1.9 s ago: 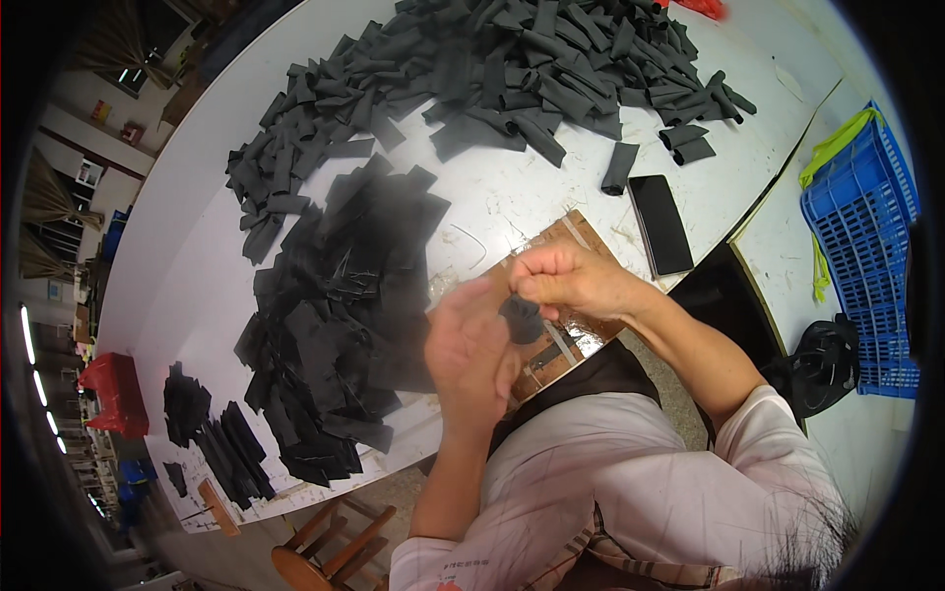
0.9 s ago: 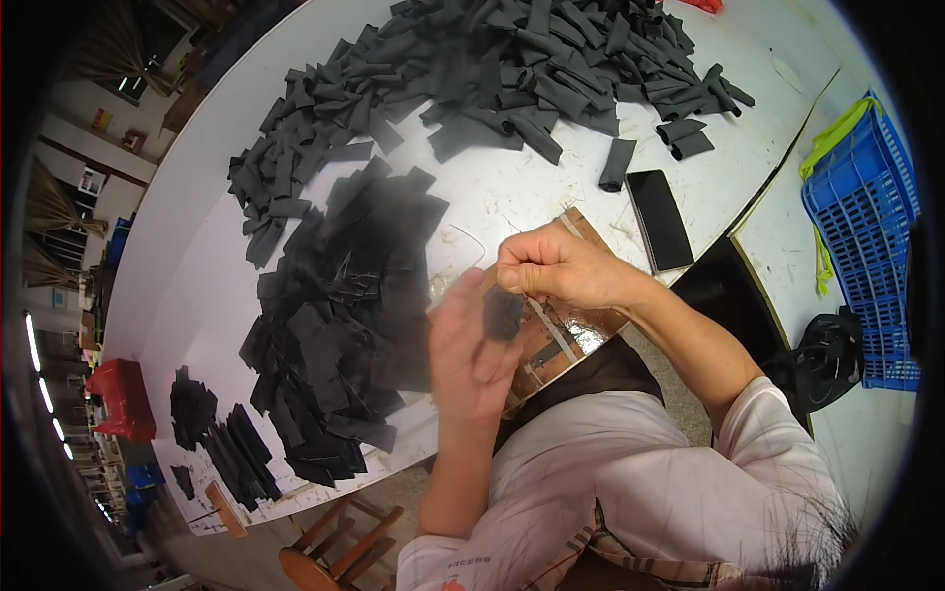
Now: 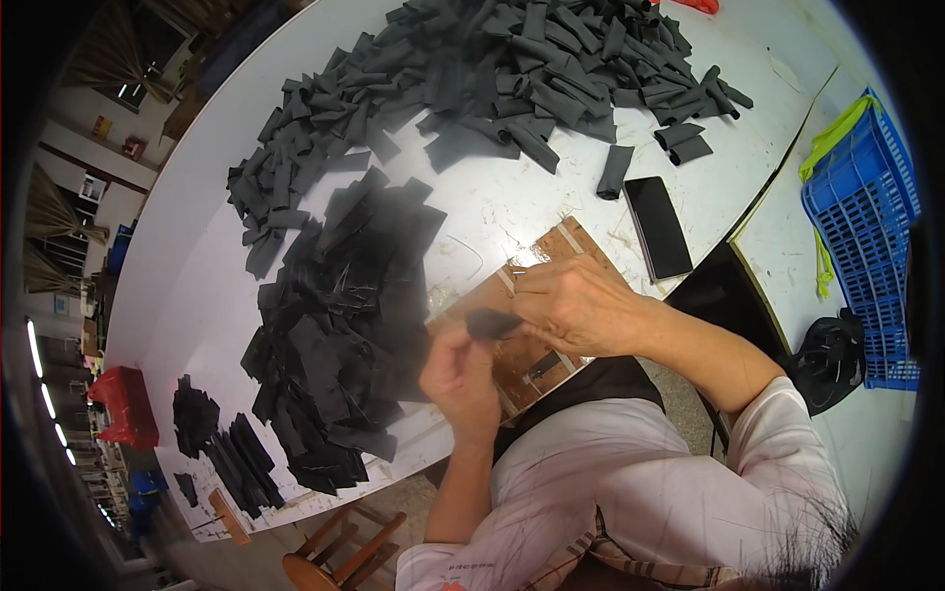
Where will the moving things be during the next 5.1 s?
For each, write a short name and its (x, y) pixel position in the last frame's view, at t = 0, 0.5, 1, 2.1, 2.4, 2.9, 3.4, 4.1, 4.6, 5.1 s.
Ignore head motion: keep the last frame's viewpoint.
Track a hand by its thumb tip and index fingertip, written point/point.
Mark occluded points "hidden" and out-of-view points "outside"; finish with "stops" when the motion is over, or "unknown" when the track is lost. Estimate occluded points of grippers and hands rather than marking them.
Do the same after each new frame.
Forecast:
dark gray fabric sleeve: (492, 322) (497, 327) (496, 316) (496, 314) (524, 310) (522, 321) (502, 323) hidden hidden hidden
dark gray fabric sleeve: hidden hidden hidden hidden hidden hidden hidden (450, 350) (452, 383) (474, 404)
left hand: (477, 329)/(476, 326) (482, 329)/(483, 329) (479, 327)/(482, 323) (511, 312)/(509, 300) (535, 312)/(529, 300) (491, 327)/(491, 304) (445, 326)/(458, 314) (461, 377)/(456, 374) (439, 392)/(416, 378) (435, 396)/(439, 384)
right hand: (524, 336)/(518, 311) (516, 333)/(525, 320) (517, 330)/(526, 315) (531, 328)/(536, 307) (524, 331)/(522, 314) (523, 326)/(531, 310) (517, 337)/(534, 324) (470, 371)/(482, 353) (471, 381)/(449, 337) (479, 394)/(481, 389)

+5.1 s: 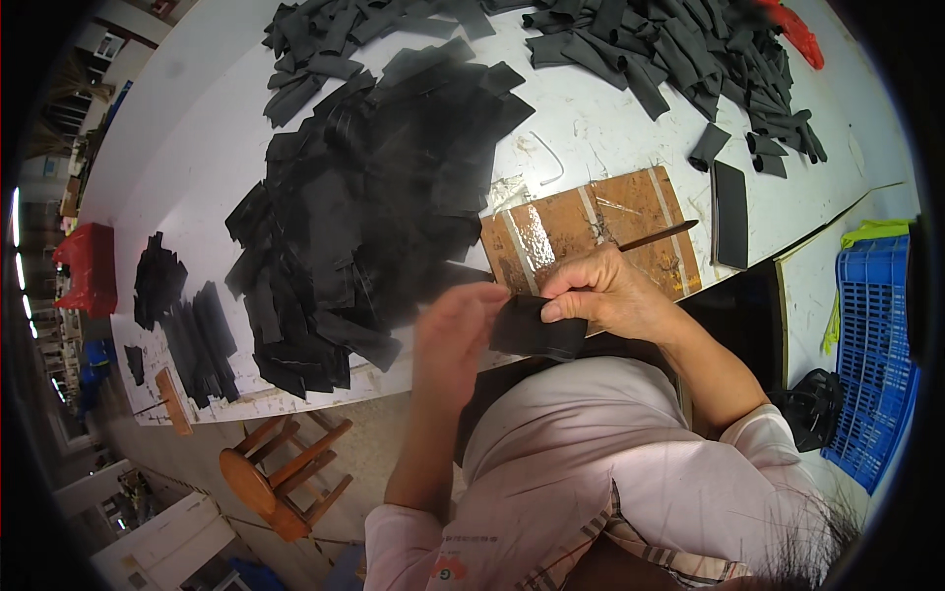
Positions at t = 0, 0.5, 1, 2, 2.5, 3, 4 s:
dark gray fabric sleeve: (536, 328) (523, 283) (507, 253) (587, 306) (578, 250) (566, 253) (594, 242)
left hand: (492, 306)/(500, 293) (516, 321)/(511, 317) (510, 307)/(498, 290) (595, 293)/(601, 263) (583, 229)/(611, 194) (573, 248)/(583, 206) (659, 246)/(656, 228)
right hand: (545, 317)/(544, 313) (533, 293)/(539, 275) (543, 292)/(543, 287) (634, 294)/(639, 295) (637, 213)/(640, 242) (620, 225)/(625, 245) (623, 260)/(624, 256)

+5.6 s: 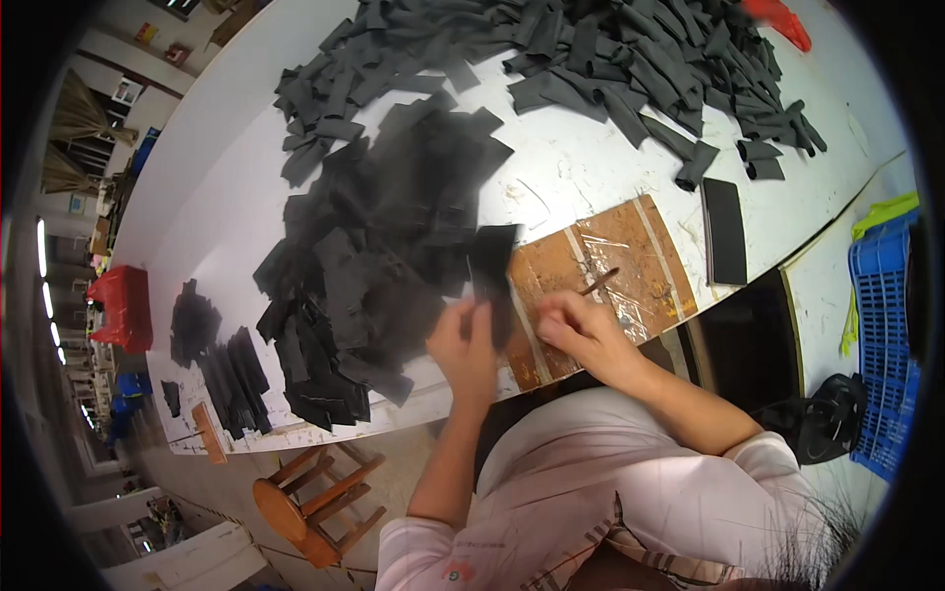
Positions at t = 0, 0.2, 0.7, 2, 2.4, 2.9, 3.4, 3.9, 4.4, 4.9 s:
dark gray fabric sleeve: (493, 303) (514, 330) (513, 332) (515, 393) (511, 394) (517, 398) (500, 366) (498, 364) (495, 360) (513, 409)
dark gray fabric sleeve: (496, 251) (507, 262) (503, 286) stops
left hand: (477, 303)/(474, 298) (497, 340)/(495, 334) (469, 324)/(467, 300) (485, 390)/(485, 377) (474, 377)/(483, 366) (485, 386)/(494, 378) (489, 368)/(489, 359) (490, 363)/(486, 360) (480, 358)/(483, 354) (470, 391)/(475, 385)
right hand: (547, 325)/(547, 326) (521, 306)/(513, 307) (502, 314)/(504, 325) (513, 393)/(517, 384) (516, 394)/(526, 389) (521, 394)/(521, 391) (511, 370)/(514, 346) (510, 360)/(514, 356) (497, 385)/(495, 348) (515, 410)/(515, 395)

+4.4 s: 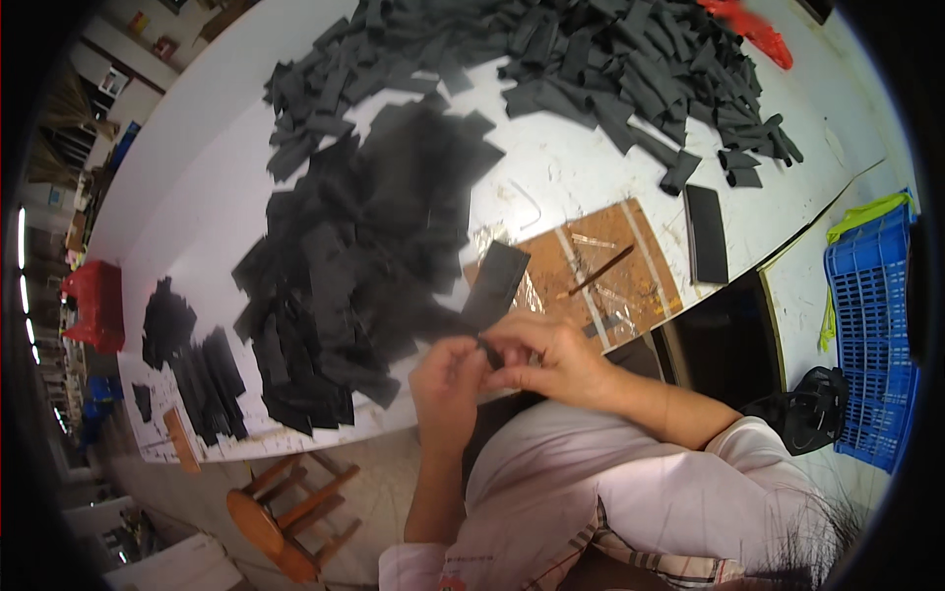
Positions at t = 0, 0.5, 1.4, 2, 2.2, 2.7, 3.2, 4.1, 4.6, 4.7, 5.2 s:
dark gray fabric sleeve: (490, 355) (511, 403) (515, 394) (485, 343) (484, 352) (480, 352) (488, 340) (591, 340) (585, 264) (613, 287) (585, 279)
left hand: (474, 354)/(477, 350) (467, 387)/(472, 380) (480, 388)/(481, 389) (480, 368)/(477, 362) (486, 362)/(477, 354) (464, 357)/(456, 325) (485, 348)/(474, 322) (561, 320)/(570, 298) (557, 269)/(580, 225) (573, 284)/(588, 233) (587, 281)/(580, 238)
right hand: (494, 379)/(490, 343) (514, 403)/(513, 389) (510, 388)/(506, 382) (507, 351)/(505, 326) (496, 361)/(500, 355) (496, 338)/(492, 331) (500, 343)/(507, 357) (612, 318)/(616, 318) (595, 238)/(602, 267) (595, 246)/(603, 272) (579, 262)/(578, 273)

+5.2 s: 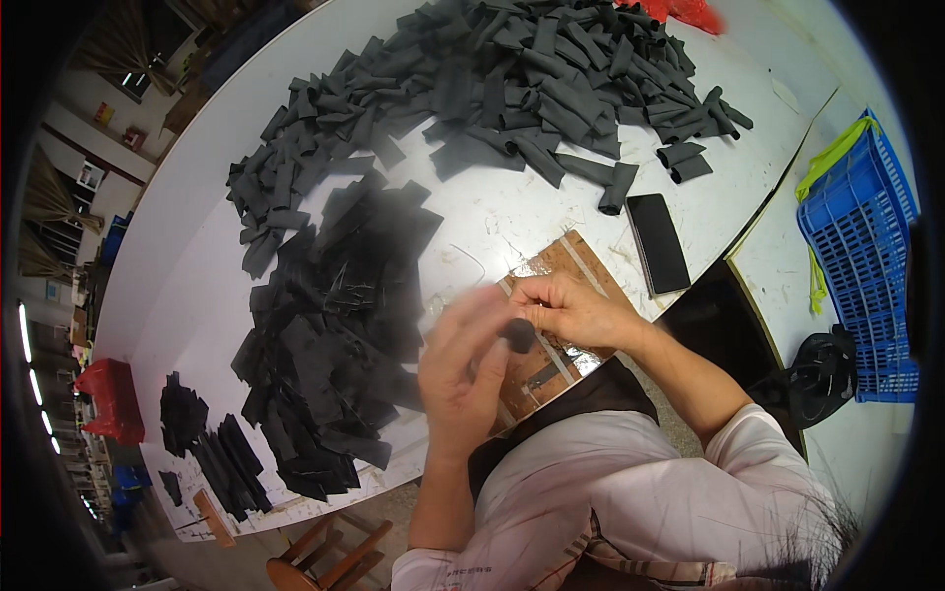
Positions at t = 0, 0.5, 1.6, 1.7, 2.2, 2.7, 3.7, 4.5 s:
dark gray fabric sleeve: (517, 335) (500, 337) (497, 350) (522, 402) hidden hidden hidden hidden
dark gray fabric sleeve: (453, 336) (453, 336) (453, 336) (453, 336) (453, 336) (453, 333) (481, 380) (483, 370)
left hand: (510, 342)/(495, 305) (466, 352)/(465, 332) (447, 364)/(436, 319) (433, 366)/(423, 326) (422, 339)/(418, 330) (441, 336)/(431, 329) (460, 398)/(463, 391) (471, 396)/(464, 392)
right hand: (514, 317)/(518, 326) (530, 347)/(540, 330) (525, 346)/(510, 311) (536, 314)/(520, 282) (587, 105)/(592, 87) (534, 392)/(531, 382) (502, 398)/(495, 385) (482, 404)/(481, 388)

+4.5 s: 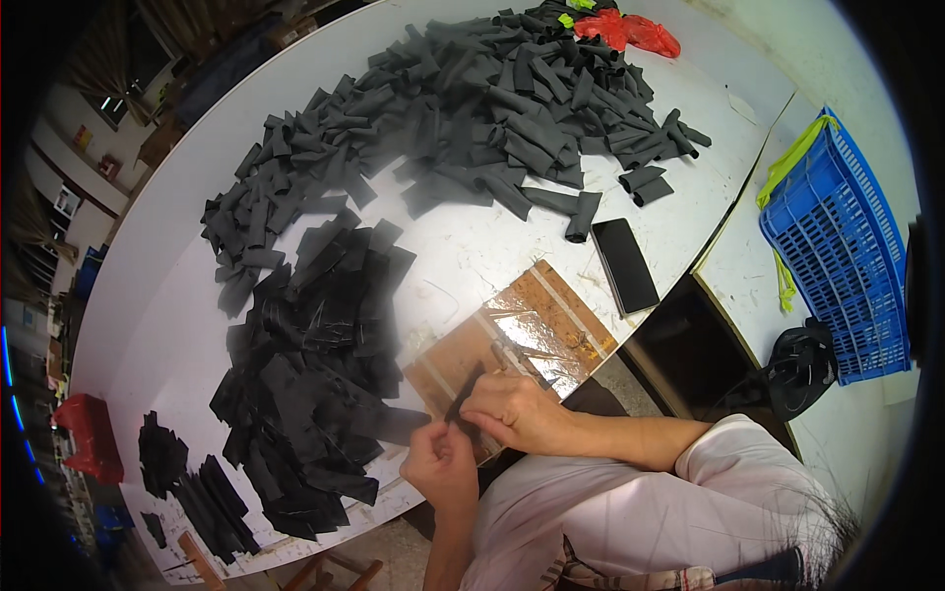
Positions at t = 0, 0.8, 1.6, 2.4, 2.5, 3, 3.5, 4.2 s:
dark gray fabric sleeve: (465, 399) (443, 429) (418, 406) (487, 444) (482, 426) (519, 393) (482, 350) (495, 356)
left hand: (456, 425)/(448, 423) (466, 428)/(469, 430) (435, 426)/(423, 422) (490, 459)/(479, 415) (490, 433)/(475, 409) (459, 373)/(464, 346) (427, 354)/(442, 313) (466, 375)/(462, 368)
right hand: (468, 431)/(466, 417) (471, 410)/(474, 417) (467, 414)/(465, 408) (493, 417)/(494, 423) (499, 412)/(500, 414) (503, 349)/(517, 357) (476, 337)/(491, 345) (496, 367)/(503, 345)

